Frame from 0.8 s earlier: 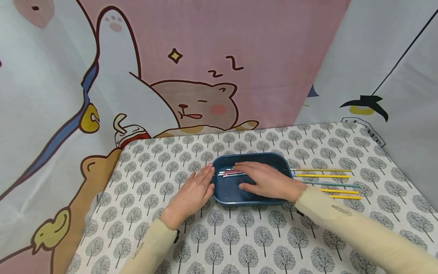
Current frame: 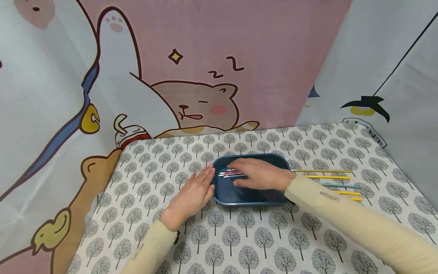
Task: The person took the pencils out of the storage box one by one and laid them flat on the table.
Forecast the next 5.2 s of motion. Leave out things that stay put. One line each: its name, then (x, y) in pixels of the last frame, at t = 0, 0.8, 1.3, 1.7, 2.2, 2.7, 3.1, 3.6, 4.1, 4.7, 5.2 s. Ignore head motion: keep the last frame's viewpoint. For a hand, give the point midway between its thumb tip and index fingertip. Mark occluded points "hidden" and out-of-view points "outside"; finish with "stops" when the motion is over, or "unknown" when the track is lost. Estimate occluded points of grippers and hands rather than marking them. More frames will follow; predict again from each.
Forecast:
teal pencil: (248, 175) (248, 175) (247, 174) (248, 176) (248, 177) (249, 178) (248, 178) (248, 176) (248, 172) (253, 168) (261, 166)
right hand: (235, 175) (233, 176) (235, 179) (235, 181) (237, 182) (239, 183) (238, 182) (237, 179) (238, 172) (243, 166) (252, 165)

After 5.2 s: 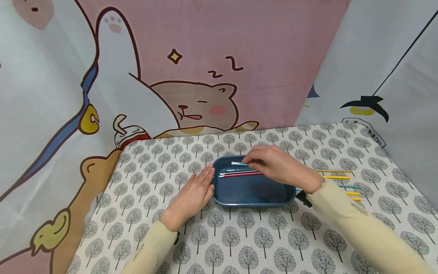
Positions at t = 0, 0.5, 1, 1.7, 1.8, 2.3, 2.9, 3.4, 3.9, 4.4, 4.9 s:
teal pencil: (260, 166) (271, 167) (286, 167) (307, 173) (310, 174) (322, 181) (326, 189) (330, 194) (333, 198) (333, 202) (332, 205)
right hand: (251, 165) (263, 165) (278, 165) (300, 171) (302, 172) (314, 178) (321, 187) (326, 192) (327, 197) (323, 201) (320, 202)

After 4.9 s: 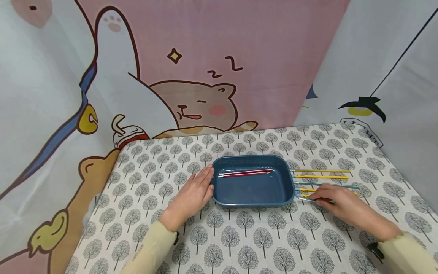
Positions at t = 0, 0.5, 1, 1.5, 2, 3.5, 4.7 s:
right hand: (319, 202) (317, 203) (317, 204) (317, 203) (313, 192) (240, 166) (228, 172)

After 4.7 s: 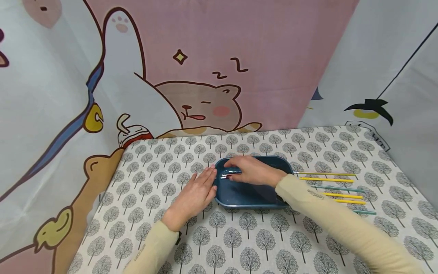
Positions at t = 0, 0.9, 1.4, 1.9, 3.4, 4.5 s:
red pencil: (248, 176) (248, 176) (249, 178) (250, 179) (252, 169) (285, 156)
right hand: (231, 173) (235, 179) (238, 181) (240, 182) (242, 170) (275, 156)

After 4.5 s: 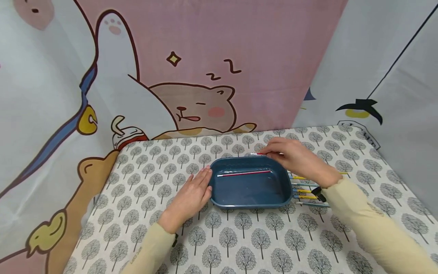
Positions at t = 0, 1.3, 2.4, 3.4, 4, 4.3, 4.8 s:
red pencil: (278, 155) (306, 160) (312, 166) stops
right hand: (269, 155) (297, 159) (302, 165) (303, 167) (303, 168) (302, 168) (303, 158)

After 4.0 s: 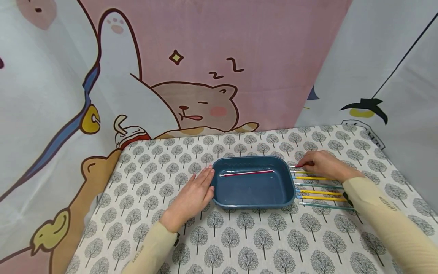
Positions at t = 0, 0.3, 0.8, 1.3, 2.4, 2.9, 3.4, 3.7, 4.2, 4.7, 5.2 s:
right hand: (306, 168) (305, 168) (306, 158) (293, 154) (242, 159) (227, 165) (225, 171) (228, 174) (230, 177) (233, 178) (236, 180)

